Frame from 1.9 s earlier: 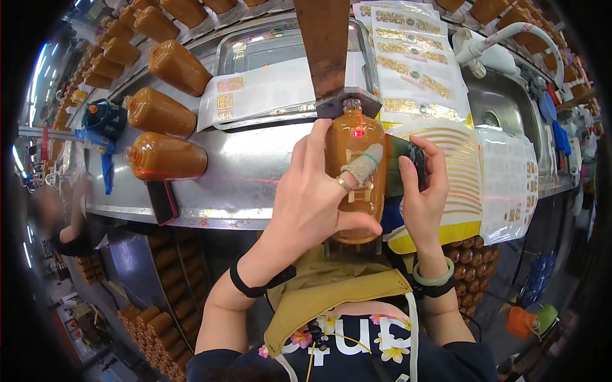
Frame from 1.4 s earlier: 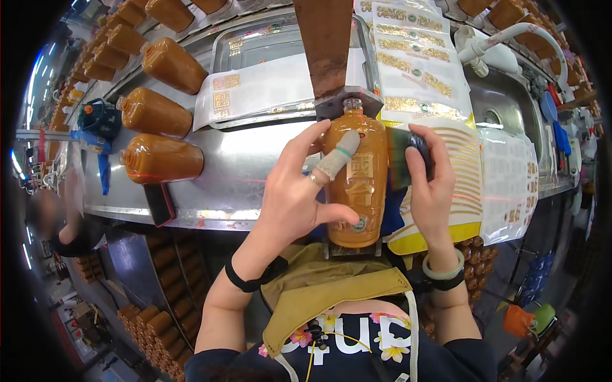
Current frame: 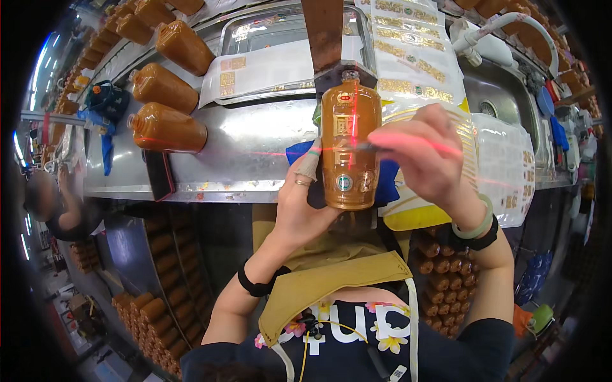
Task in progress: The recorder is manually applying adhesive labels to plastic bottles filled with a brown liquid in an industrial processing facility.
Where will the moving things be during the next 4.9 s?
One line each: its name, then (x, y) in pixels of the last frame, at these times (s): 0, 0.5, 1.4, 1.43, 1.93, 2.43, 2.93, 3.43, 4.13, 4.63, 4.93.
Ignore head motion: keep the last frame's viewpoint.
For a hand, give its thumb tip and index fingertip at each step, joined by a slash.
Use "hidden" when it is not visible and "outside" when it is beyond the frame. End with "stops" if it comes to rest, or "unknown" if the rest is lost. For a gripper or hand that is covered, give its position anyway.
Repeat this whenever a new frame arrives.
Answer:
dark green scraper card: (359, 147) (348, 222) (338, 238) (350, 223) (342, 223) (339, 229) (426, 156) (453, 156) (412, 57) (382, 13) (445, 132)
long white paper strip: (273, 71) (273, 71) (273, 71) (273, 71) (273, 71) (273, 71) (273, 71) (280, 67) (291, 69) stops
left hand: (346, 196)/(315, 143) (348, 192)/(315, 135) (338, 197)/(315, 143) (339, 197)/(316, 142) (343, 191)/(318, 134) (336, 194)/(322, 147) (340, 201)/(312, 139) (295, 84)/(259, 72) (287, 108)/(264, 67) (351, 201)/(320, 132) (356, 215)/(319, 128)
right hand: (386, 162)/(372, 154) (372, 223)/(355, 220) (371, 218)/(362, 221) (377, 208)/(370, 208) (381, 219)/(367, 211) (372, 222)/(356, 222) (428, 168)/(436, 144) (427, 142)/(433, 132) (346, 28)/(342, 23) (376, 19)/(359, 12) (421, 124)/(398, 110)

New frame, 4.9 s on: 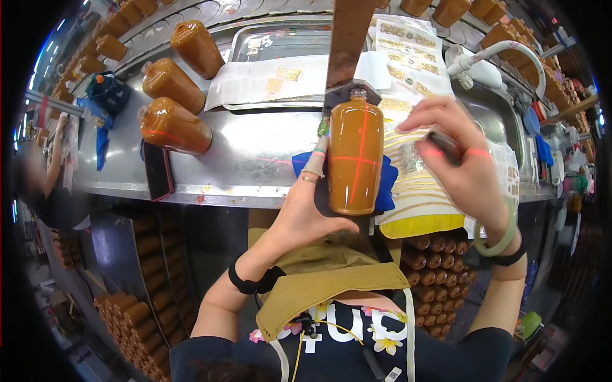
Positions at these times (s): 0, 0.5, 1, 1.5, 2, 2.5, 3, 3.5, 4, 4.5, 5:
dark green scraper card: (442, 147) (418, 157) (396, 142) (395, 140) (396, 140) (400, 142) (399, 142) (390, 180) (371, 200) (369, 200) (437, 166)
left hand: (356, 221)/(327, 139) (366, 163)/(336, 114) (364, 171)/(334, 121) (364, 171)/(336, 123) (365, 170)/(335, 126) (347, 157)/(335, 122) (364, 170)/(337, 122) (350, 156)/(338, 123) (352, 156)/(335, 126) (350, 156)/(335, 128) (281, 126)/(298, 115)
right hand: (422, 140)/(404, 126) (396, 139)/(387, 118) (361, 136)/(374, 106) (360, 134)/(375, 105) (360, 134)/(375, 107) (367, 134)/(376, 109) (360, 137)/(375, 108) (400, 167)/(395, 147) (372, 192)/(372, 175) (372, 191)/(373, 174) (452, 160)/(453, 141)

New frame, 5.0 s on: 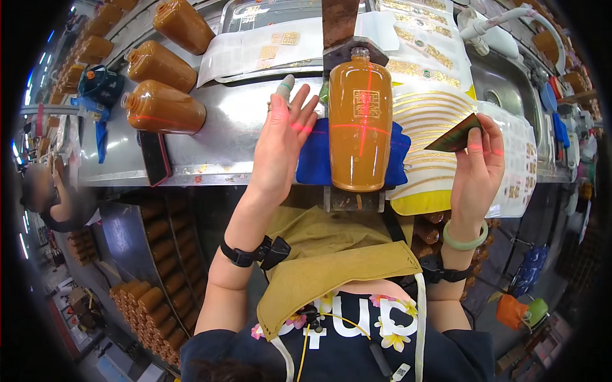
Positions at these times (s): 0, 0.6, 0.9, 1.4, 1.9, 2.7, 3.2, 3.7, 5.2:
dark green scraper card: (454, 137) (407, 141) (408, 141) (411, 101) (409, 77) (403, 36) (434, 107) (406, 147) hidden
left hand: (272, 94)/(295, 81) (354, 114)/(326, 71) (352, 112)/(325, 74) (368, 136)/(334, 84) (363, 206)/(315, 111) (357, 180)/(313, 109) (357, 187)/(314, 109) (357, 108)/(339, 62) (355, 184)/(310, 115)
right hand: (472, 130)/(472, 109) (373, 135)/(387, 125) (372, 136)/(387, 126) (412, 110)/(407, 73) (359, 188)/(341, 175) (412, 46)/(407, 29) (445, 102)/(437, 81) (362, 148)/(393, 100) (354, 171)/(335, 175)

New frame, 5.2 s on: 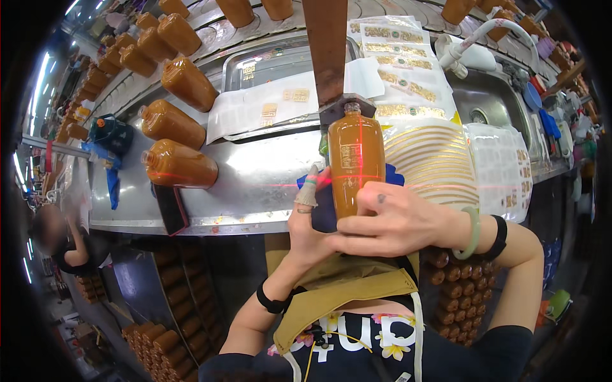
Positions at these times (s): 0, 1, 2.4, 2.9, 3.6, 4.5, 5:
brown glossy bottle: (357, 167) (356, 169) (401, 233) (460, 311) (433, 290) hidden hidden
brown glossy bottle: (181, 165) (181, 165) (181, 165) (181, 165) hidden (182, 167) (195, 148)
left hand: (359, 223)/(313, 167) (359, 229)/(313, 169) (392, 292)/(385, 204) (390, 226)/(405, 195) (338, 224)/(346, 195) (180, 156)/(121, 180) (212, 143)/(178, 150)
right hand: (355, 214)/(339, 219) (395, 98)/(384, 83) (449, 215)/(450, 194) (470, 316)/(471, 316) (435, 294)/(435, 295) (499, 246)/(501, 243) (479, 175)/(483, 168)

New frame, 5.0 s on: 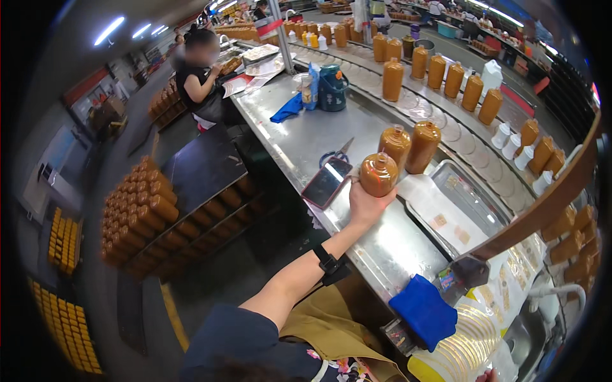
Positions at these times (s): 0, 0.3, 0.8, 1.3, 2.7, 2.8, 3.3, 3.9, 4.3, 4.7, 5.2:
brown glossy bottle: (378, 179) (409, 230) (431, 310) (444, 301) stops
thin gold strip decal: hidden hidden hidden hidden hidden hidden hidden (442, 344) (419, 334) stops
left hand: (397, 193)/(373, 167) (420, 235)/(409, 198) (451, 293)/(444, 287) (449, 297)/(458, 267) (416, 336)/(439, 292) (416, 336)/(439, 292) (412, 324)/(432, 291) (409, 324)/(429, 287) (407, 325)/(431, 289) (405, 334)/(428, 291) (413, 327)/(428, 289)
right hand: (479, 373)/(485, 371) (462, 341)/(479, 324) (397, 347)/(455, 316) (456, 326)/(469, 314) (534, 321)/(533, 323) (534, 320)/(533, 322) (467, 355)/(467, 359) (442, 350)/(442, 353) (424, 341)/(424, 343) stops

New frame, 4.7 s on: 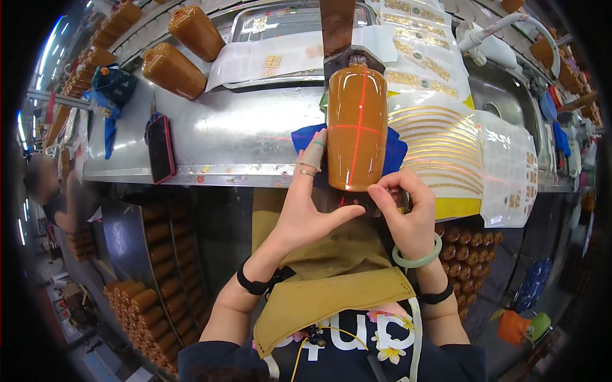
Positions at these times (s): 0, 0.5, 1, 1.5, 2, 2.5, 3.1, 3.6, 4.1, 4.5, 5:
thin gold strip decal: (356, 187) (357, 187) (358, 187) (351, 186) hidden hidden (364, 187) (361, 189) (361, 188) (361, 187) (371, 186)
left hand: (351, 198)/(325, 137) (347, 187)/(321, 135) (348, 185)/(322, 134) (335, 187)/(311, 137) (354, 193)/(344, 197) (352, 193)/(343, 194) (346, 188)/(330, 196) (336, 181)/(330, 186) (334, 185)/(346, 188) (339, 178)/(337, 184) (346, 183)/(349, 187)
right hand: (372, 189)/(378, 191) (372, 188)/(379, 191) (373, 188)/(379, 191) (374, 189)/(382, 191) (389, 175)/(395, 183) (389, 176)/(394, 182) (382, 193)/(389, 194) (381, 193)/(387, 194) (380, 192)/(386, 192) stops

